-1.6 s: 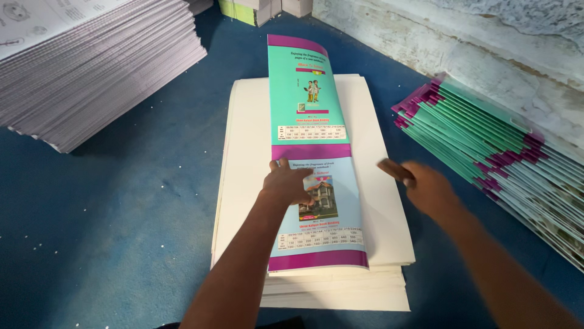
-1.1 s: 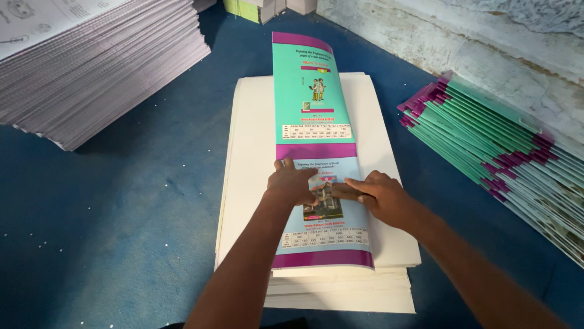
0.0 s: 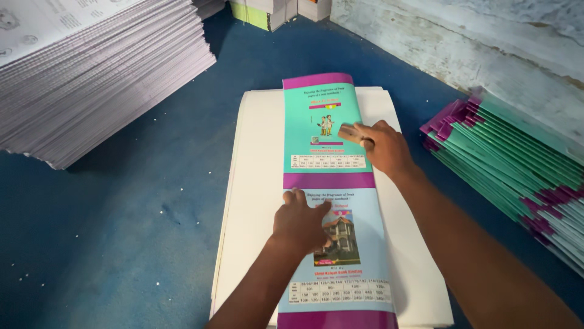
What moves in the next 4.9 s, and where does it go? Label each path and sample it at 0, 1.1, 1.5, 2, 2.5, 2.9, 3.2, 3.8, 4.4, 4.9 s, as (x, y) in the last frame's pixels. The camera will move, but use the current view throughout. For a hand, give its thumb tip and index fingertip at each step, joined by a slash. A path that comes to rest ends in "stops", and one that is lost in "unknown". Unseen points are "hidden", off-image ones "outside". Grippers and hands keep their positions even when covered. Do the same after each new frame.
brown wooden creasing stick: (360, 136) (360, 100) (362, 122) (367, 148) (371, 189) (379, 235) (387, 274) outside (457, 255) (456, 273)
left hand: (325, 244)/(327, 204) (326, 241)/(326, 201) (325, 244)/(328, 200) (326, 234)/(329, 195) (328, 231)/(328, 190) (329, 233)/(323, 186) (328, 230)/(323, 185) (330, 234)/(323, 187) (327, 233)/(323, 188) (333, 242)/(328, 197)
right hand: (365, 141)/(356, 125) (360, 104)/(361, 90) (364, 130)/(362, 114) (372, 152)/(364, 137) (375, 191)/(363, 173) (383, 236)/(369, 217) (390, 271)/(371, 252) (403, 319)/(380, 306) (453, 246)/(453, 225) (448, 243)/(453, 232)

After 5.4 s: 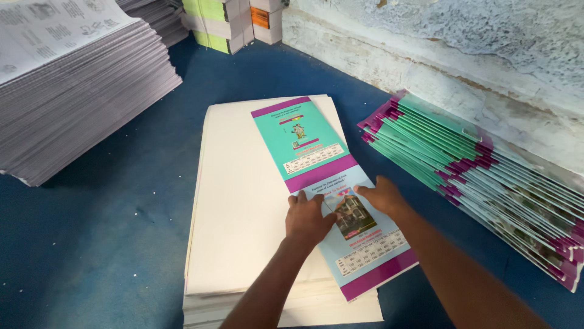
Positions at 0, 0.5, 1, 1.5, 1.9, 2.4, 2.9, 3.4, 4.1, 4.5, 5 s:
green and blue notebook cover sheet: (321, 174) (363, 127) (474, 81) (487, 142) (485, 140) stops
green and blue notebook cover sheet: (265, 183) (265, 183) (265, 183) (265, 183) (265, 183) (265, 183) (265, 183) (280, 184) (287, 179) (302, 188) (308, 185)
left hand: (336, 220)/(322, 201) (308, 205)/(292, 192) (307, 210)/(293, 194) (307, 211)/(294, 194) (308, 210)/(294, 193) (310, 216)/(297, 197) (276, 234)/(269, 212) (276, 240)/(267, 220) (211, 220)/(194, 209) (241, 229)/(225, 211) (253, 230)/(241, 206)
right hand: (352, 186)/(376, 176) (405, 133)/(404, 119) (523, 97)/(525, 80) (526, 163)/(510, 153) (517, 174)/(509, 161) (467, 175)/(462, 159) (361, 207)/(376, 204) (351, 216)/(367, 199) (371, 205)/(370, 188) (378, 210)/(378, 179) (326, 220)/(329, 194)

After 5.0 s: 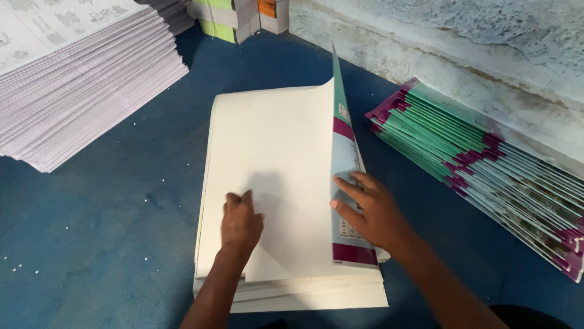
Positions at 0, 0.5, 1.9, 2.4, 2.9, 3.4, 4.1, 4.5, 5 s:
brown wooden creasing stick: (392, 223) (392, 223) (392, 223) (392, 223) (392, 223) (392, 223) (392, 223) (391, 218) (327, 189)
green and blue notebook cover sheet: (315, 174) (298, 149) (286, 156) stops
left hand: (261, 217)/(249, 193) (277, 188)/(274, 198) (256, 203)/(240, 196) (252, 203)/(239, 195) (261, 201)/(261, 195) (290, 226)/(270, 183) (290, 230)/(284, 177) stops
right hand: (334, 207)/(337, 181) (287, 227)/(285, 204) (289, 180)/(299, 149) (286, 181)/(297, 151) (287, 185)/(297, 156) (288, 185)/(301, 160) (378, 184)/(381, 167) (385, 219)/(393, 212) (340, 194)/(325, 177)

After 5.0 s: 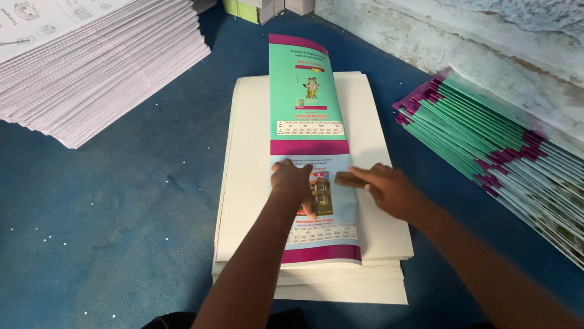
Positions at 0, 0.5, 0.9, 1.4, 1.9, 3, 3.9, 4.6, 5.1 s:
brown wooden creasing stick: (357, 181) (340, 157) (331, 115) (331, 84) (332, 69) (341, 139) (354, 161) (362, 225) (368, 245)
green and blue notebook cover sheet: (309, 148) (309, 146) (308, 144) (306, 140) (305, 137) (309, 144) stops
right hand: (366, 187)/(351, 169) (354, 170)/(337, 156) (347, 134)/(334, 116) (344, 103)/(339, 83) (342, 84)/(340, 67) (349, 152)/(337, 136) (361, 170)/(348, 151) (374, 229)/(351, 214) (379, 246)/(356, 232)

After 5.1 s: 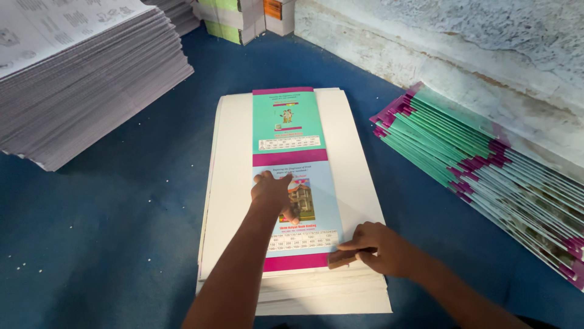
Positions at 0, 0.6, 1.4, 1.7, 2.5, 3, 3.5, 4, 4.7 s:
brown wooden creasing stick: (349, 256) (399, 227) (416, 236) stops
green and blue notebook cover sheet: (290, 158) (290, 158) (330, 164) (341, 164) (478, 64) (501, 124) (503, 134) stops
green and blue notebook cover sheet: (233, 174) (233, 174) (233, 174) (233, 174) (233, 174) (233, 174) (233, 174) (233, 174) (293, 174)
left hand: (294, 226)/(288, 175) (295, 227)/(288, 175) (344, 227)/(328, 192) (336, 192)/(323, 178) (303, 197)/(292, 186) (306, 199)/(296, 187) (307, 202)/(297, 188) (304, 206)/(297, 190) (289, 219)/(287, 199)
right hand: (361, 256)/(338, 243) (400, 219)/(401, 214) (377, 190)/(372, 195) (378, 191)/(378, 189) (545, 88)/(535, 64) (549, 152)/(540, 138) (536, 177)/(538, 157) (420, 178)/(431, 164) (359, 203)/(377, 196)

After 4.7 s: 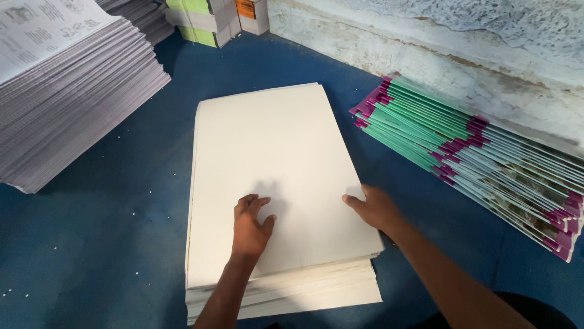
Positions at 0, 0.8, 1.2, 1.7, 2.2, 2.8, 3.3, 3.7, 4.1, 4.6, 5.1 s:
green and blue notebook cover sheet: (276, 174) (279, 167) (288, 177) (310, 174) (307, 177) (304, 160) (277, 144) (272, 143) (276, 147) (277, 153) (277, 155)
left hand: (273, 219)/(268, 199) (200, 199)/(181, 200) (220, 210)/(211, 205) (249, 211)/(229, 203) (267, 210)/(243, 206) (268, 198)/(259, 195) (254, 171)/(250, 186) (251, 173)/(254, 184) (254, 178)/(244, 194) (254, 188)/(240, 196) (252, 197)/(233, 188)
right hand: (342, 196)/(361, 188) (362, 182)/(364, 172) (367, 190)/(369, 175) (387, 176)/(385, 154) (352, 173)/(360, 145) (301, 202)/(294, 169) (266, 222)/(260, 197) (279, 153)/(285, 125) (284, 156)/(292, 129) (278, 164)/(286, 136) (275, 167)/(282, 138)

